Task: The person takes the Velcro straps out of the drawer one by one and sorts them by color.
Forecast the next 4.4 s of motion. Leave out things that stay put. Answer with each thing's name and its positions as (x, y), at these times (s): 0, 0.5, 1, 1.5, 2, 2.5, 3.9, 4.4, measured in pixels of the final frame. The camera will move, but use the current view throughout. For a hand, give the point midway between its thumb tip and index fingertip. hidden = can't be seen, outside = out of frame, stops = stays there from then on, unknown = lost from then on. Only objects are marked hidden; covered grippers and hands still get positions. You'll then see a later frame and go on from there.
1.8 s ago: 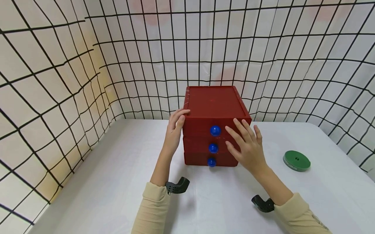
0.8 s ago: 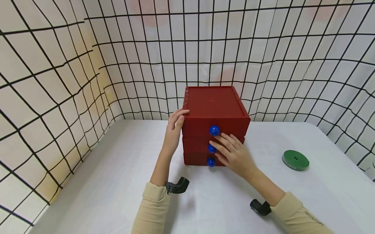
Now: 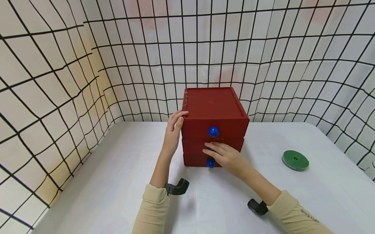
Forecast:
red drawer with blue knob: (210, 145) (210, 145) (211, 147) (214, 151) (215, 155) (216, 159) (217, 163) (216, 162)
right hand: (211, 153) (212, 156) (212, 159) (213, 165) unknown

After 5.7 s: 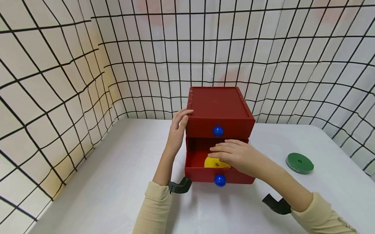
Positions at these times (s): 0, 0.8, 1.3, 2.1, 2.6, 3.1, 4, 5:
yellow Velcro strap roll: (216, 163) (217, 162) (216, 163) (216, 162) (217, 161) (223, 158) (234, 156) (246, 155)
right hand: (219, 160) (215, 168) (214, 167) (215, 165) (216, 166) (219, 161) (228, 157) (243, 159)

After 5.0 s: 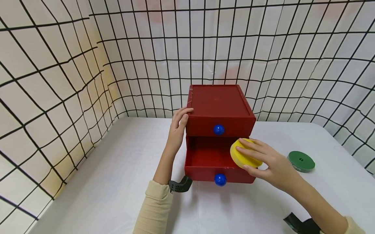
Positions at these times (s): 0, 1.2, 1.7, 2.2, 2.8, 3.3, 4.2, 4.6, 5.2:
yellow Velcro strap roll: (246, 153) (270, 164) (279, 169) (287, 174) (300, 178) (309, 181) (314, 184) stops
right hand: (243, 158) (267, 169) (275, 171) (281, 174) (295, 175) (302, 175) (308, 177) stops

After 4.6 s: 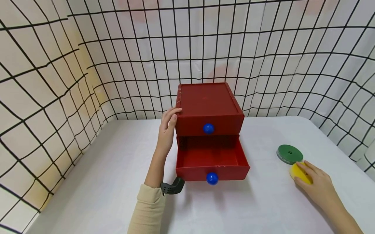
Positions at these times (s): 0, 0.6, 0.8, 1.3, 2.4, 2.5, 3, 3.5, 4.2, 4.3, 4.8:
right hand: (297, 167) (298, 166) (296, 165) (295, 162) (264, 156) (260, 157) (240, 164) (229, 167) (227, 164) unknown

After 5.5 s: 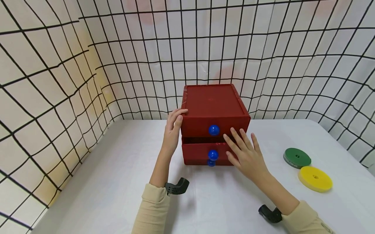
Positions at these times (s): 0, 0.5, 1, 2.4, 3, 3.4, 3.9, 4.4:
right hand: (229, 145) (227, 141) (227, 141) (223, 159) (217, 170) (215, 171) (215, 173) (215, 177)

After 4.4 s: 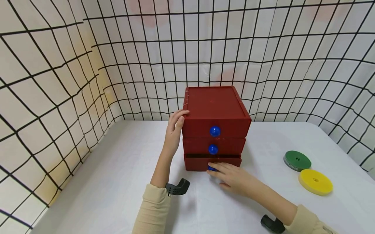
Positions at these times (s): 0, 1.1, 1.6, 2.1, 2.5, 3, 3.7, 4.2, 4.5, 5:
red drawer with blue knob: (212, 163) (213, 170) (214, 173) (215, 176) (216, 179) stops
red Velcro strap roll: hidden (212, 175) (212, 175) (212, 175) (212, 175) (212, 175) (212, 175) (212, 175) (209, 185) (208, 182)
right hand: (216, 178) (215, 190) (214, 199) (215, 208) (216, 215) (216, 217) (211, 184) (208, 189) stops

